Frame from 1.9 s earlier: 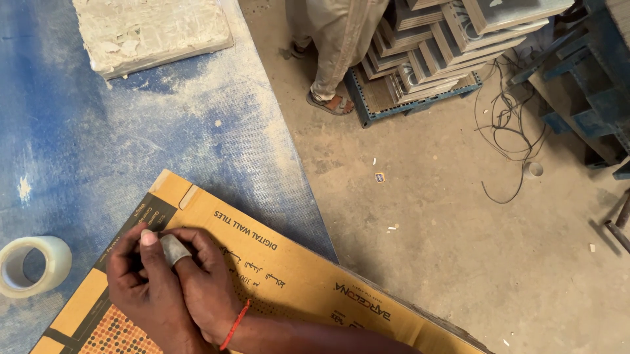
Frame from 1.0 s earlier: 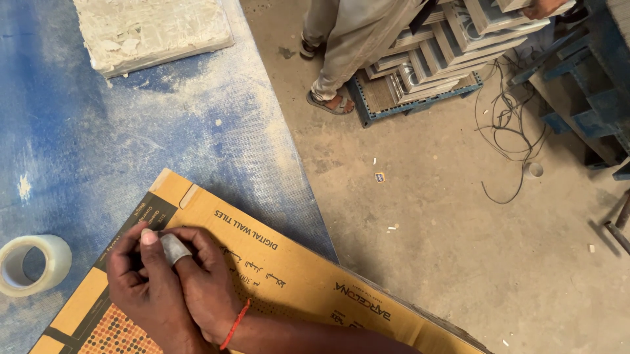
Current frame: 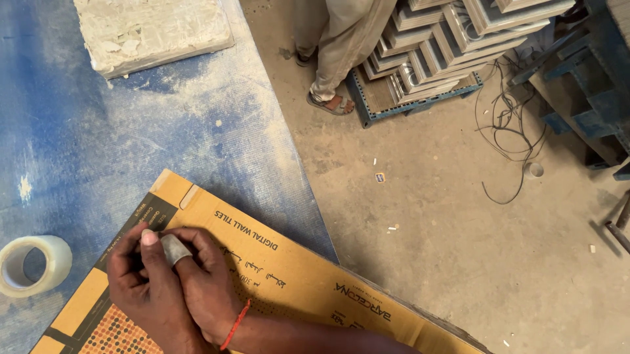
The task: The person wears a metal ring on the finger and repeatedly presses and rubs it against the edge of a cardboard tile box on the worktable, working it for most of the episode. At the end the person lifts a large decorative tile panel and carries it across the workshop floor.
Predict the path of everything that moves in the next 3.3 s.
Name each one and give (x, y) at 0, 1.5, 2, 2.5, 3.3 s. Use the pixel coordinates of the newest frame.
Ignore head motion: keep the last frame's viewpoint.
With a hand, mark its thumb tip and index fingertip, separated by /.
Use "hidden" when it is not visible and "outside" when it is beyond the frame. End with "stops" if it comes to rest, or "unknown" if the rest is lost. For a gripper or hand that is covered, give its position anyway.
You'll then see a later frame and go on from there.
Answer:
right hand: (176, 251)/(162, 240) (182, 259)/(167, 251) (169, 258)/(154, 247) (166, 266)/(149, 254) (165, 261)/(149, 253)

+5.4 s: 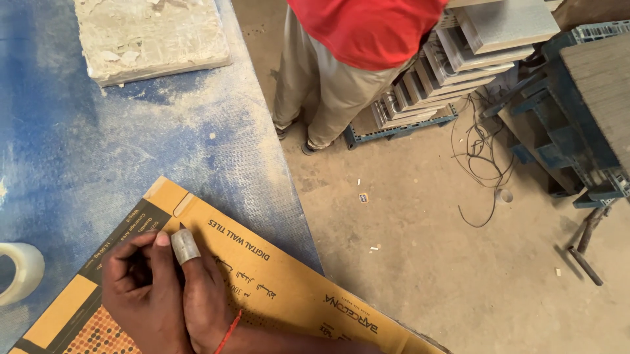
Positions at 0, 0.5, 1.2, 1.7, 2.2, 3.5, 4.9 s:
left hand: (161, 237)/(153, 237) (161, 238)/(152, 238) (158, 243)/(151, 243) (164, 244)/(158, 245) stops

